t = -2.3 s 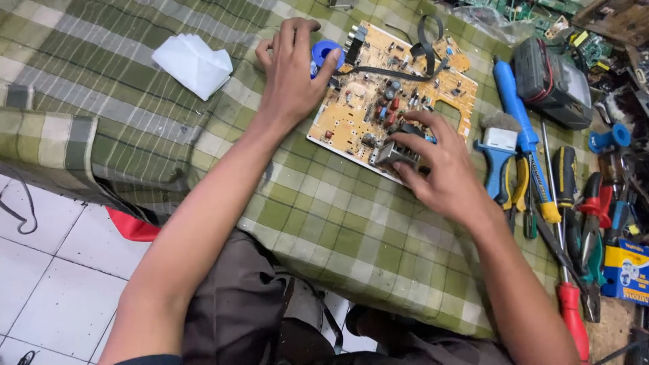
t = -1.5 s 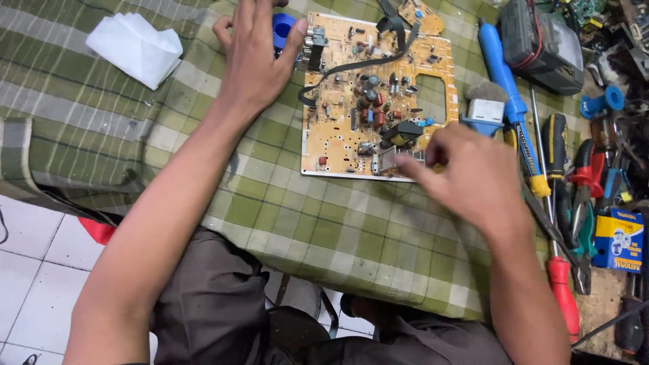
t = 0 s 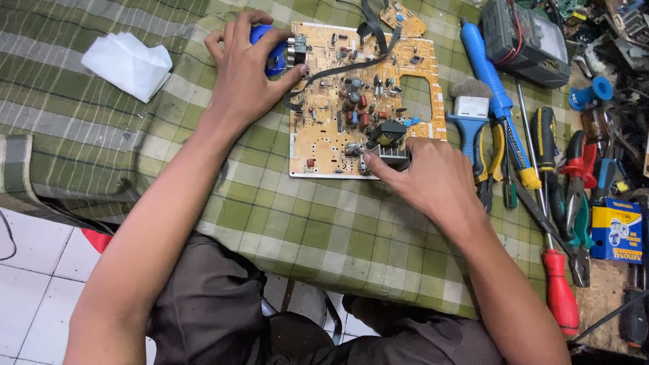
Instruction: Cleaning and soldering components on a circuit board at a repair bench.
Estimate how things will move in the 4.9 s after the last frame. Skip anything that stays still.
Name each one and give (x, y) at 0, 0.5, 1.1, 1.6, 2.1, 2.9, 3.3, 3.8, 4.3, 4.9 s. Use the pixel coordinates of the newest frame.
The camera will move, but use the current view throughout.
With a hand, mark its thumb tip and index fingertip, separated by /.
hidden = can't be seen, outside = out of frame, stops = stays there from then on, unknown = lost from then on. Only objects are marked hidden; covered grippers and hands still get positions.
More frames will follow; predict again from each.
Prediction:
large tan circuit board: (363, 99) (362, 99) (363, 101) (370, 100) (455, 29) (482, 49) (413, 108) (364, 150) (349, 136) (350, 146)
small circuit board with ribbon cable: (404, 20) (404, 20) (404, 20) (404, 20) (456, 41) (563, 84) (545, 129) (467, 183) (453, 161) (454, 172)
left hand: (309, 71)/(292, 38) (303, 55)/(267, 19) (305, 51)/(289, 36) (305, 54)/(294, 29) outside outside unknown
right hand: (366, 155)/(412, 169) (366, 155)/(412, 174) (371, 144)/(411, 145) (377, 159)/(414, 134) (414, 147)/(450, 123) (596, 93)/(575, 47) (546, 138)/(482, 115) (473, 186)/(441, 247) (488, 143)/(504, 158) (479, 154)/(497, 154)

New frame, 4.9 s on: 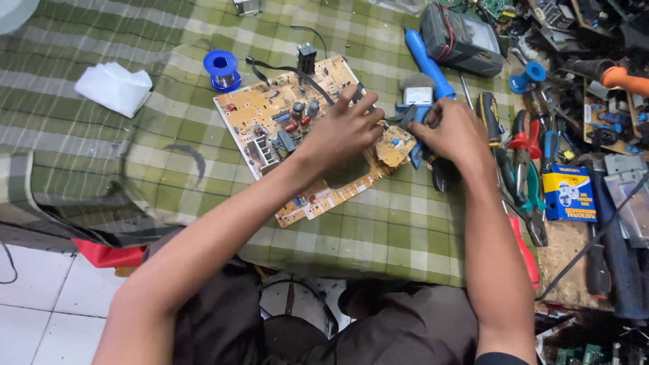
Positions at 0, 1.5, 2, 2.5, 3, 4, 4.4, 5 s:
small circuit board with ribbon cable: (394, 146) (339, 179) (338, 178) (343, 176) (342, 175) (350, 182) (345, 176) (350, 169)
blue-handled paintbrush: (418, 109) (394, 157) (396, 168) (411, 173) (413, 168) (420, 149) (405, 161) (426, 148)
left hand: (363, 127)/(370, 129) (326, 196)/(331, 152) (326, 195)/(335, 149) (325, 193)/(336, 149) (324, 191)/(335, 148) (332, 171)/(333, 156) (327, 162)/(336, 147) (330, 164)/(333, 154)
right hand: (414, 129)/(432, 128) (356, 143)/(365, 143) (358, 150)/(373, 158) (376, 157)/(392, 168) (380, 154)/(395, 166) (387, 127)/(403, 136) (368, 141)/(382, 150) (392, 129)/(406, 140)

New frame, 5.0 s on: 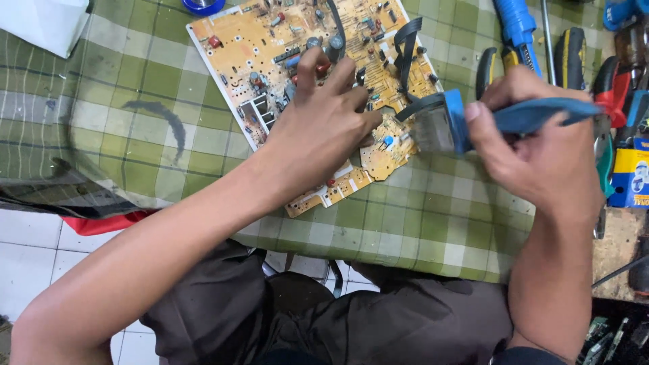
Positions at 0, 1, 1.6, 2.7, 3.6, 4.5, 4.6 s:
small circuit board with ribbon cable: (386, 148) (386, 141) (385, 159) (391, 135) (391, 143) stops
blue-handled paintbrush: (492, 120) (445, 159) (455, 120) (479, 136) (483, 112) (484, 113) (517, 109)
right hand: (470, 106)/(487, 123) (420, 158)/(436, 170) (438, 111)/(449, 121) (456, 128)/(478, 148) (467, 101)/(482, 122) (466, 100)/(475, 118) (504, 85)/(510, 102)

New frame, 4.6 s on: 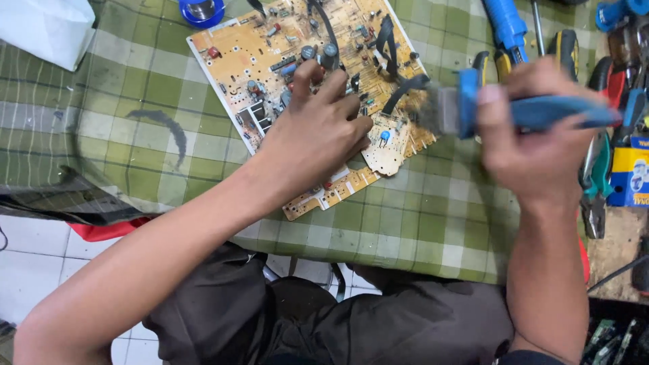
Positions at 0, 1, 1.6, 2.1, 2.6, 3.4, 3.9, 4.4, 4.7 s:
small circuit board with ribbon cable: (385, 145) (383, 143) (385, 147) (386, 157) (383, 152) (383, 143) (378, 159) (381, 148) (384, 153)
blue-handled paintbrush: (502, 109) (458, 145) (472, 114) (444, 121) (469, 116) (460, 145) (459, 135) (477, 127) (445, 129)
left hand: (364, 145)/(349, 131) (365, 144)/(346, 135) (367, 148)/(347, 135) (370, 148)/(347, 131) (367, 147)/(352, 132) (361, 149)/(347, 137) (349, 154)/(360, 130) (367, 139)/(348, 135) (370, 141)/(352, 132)
right hand: (488, 87)/(495, 103) (430, 138)/(455, 160) (452, 106)/(472, 122) (418, 110)/(443, 122) (447, 108)/(460, 125) (433, 136)/(457, 159) (431, 125)/(459, 144) (456, 116)/(479, 134) (424, 121)/(436, 134)

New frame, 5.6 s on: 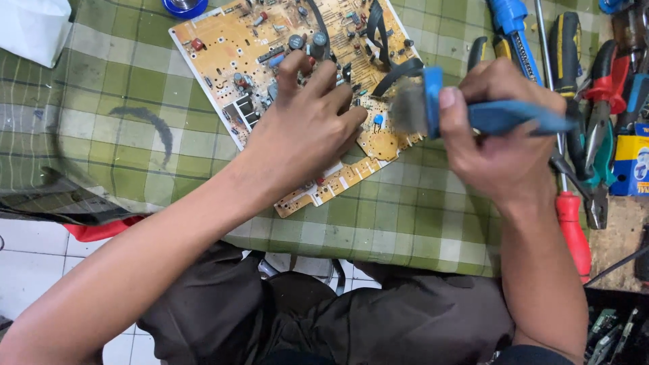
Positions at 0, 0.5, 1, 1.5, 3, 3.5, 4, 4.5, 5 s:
small circuit board with ribbon cable: (380, 131) (382, 134) (375, 139) (380, 130) (362, 146) (368, 159) (387, 142) (379, 94) (355, 107)
blue-handled paintbrush: (469, 112) (470, 109) (446, 119) (457, 103) (426, 143) (451, 152) (541, 157) (544, 156) (464, 117)
left hand: (359, 126)/(341, 121) (360, 122)/(337, 122) (363, 129)/(343, 121) (359, 127)/(338, 126) (334, 136)/(340, 129) (345, 142)/(343, 130) (369, 136)/(358, 113) (348, 102)/(335, 133) (340, 97)/(321, 131)
right hand: (448, 95)/(463, 112) (448, 92)/(469, 111) (423, 109)/(444, 129) (435, 92)/(452, 109) (409, 123)/(427, 144) (442, 134)/(453, 151) (564, 141)/(575, 158) (585, 143)/(587, 150) (448, 115)/(457, 115)

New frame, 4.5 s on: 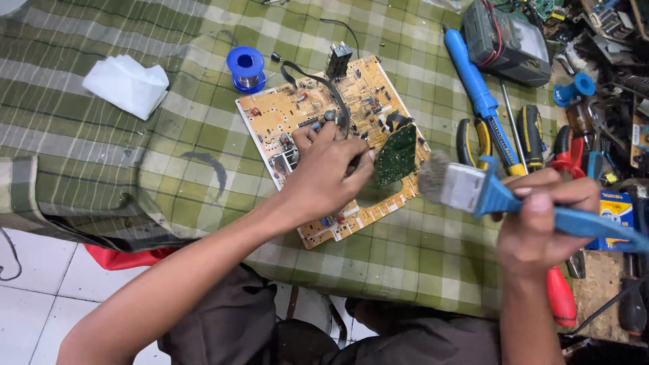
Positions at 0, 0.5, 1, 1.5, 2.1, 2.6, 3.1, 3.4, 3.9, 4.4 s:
small circuit board with ribbon cable: (396, 155) (379, 163) (384, 160) (394, 164) (383, 175) (392, 179) (392, 214) (391, 215) (384, 201) (381, 215)
blue-handled paintbrush: (512, 201) (456, 173) (462, 174) (493, 186) (463, 193) (531, 176) (460, 204) (449, 204) (442, 216) (454, 219)
left hand: (374, 159)/(362, 180) (368, 155)/(353, 178) (365, 158)/(352, 175) (372, 162)/(356, 182) (366, 159)/(354, 180) (392, 183)/(379, 178) (372, 210)/(361, 200) (371, 203)/(360, 199) (355, 202)/(363, 195) (345, 201)/(362, 194)
right hand: (535, 192)/(539, 198) (445, 171)/(451, 172) (451, 174)/(453, 172) (486, 185)/(479, 178) (456, 194)/(448, 181) (535, 170)/(529, 165) (448, 202)/(443, 194) (440, 200)/(441, 203) (424, 206)/(436, 220) (440, 211)/(449, 223)

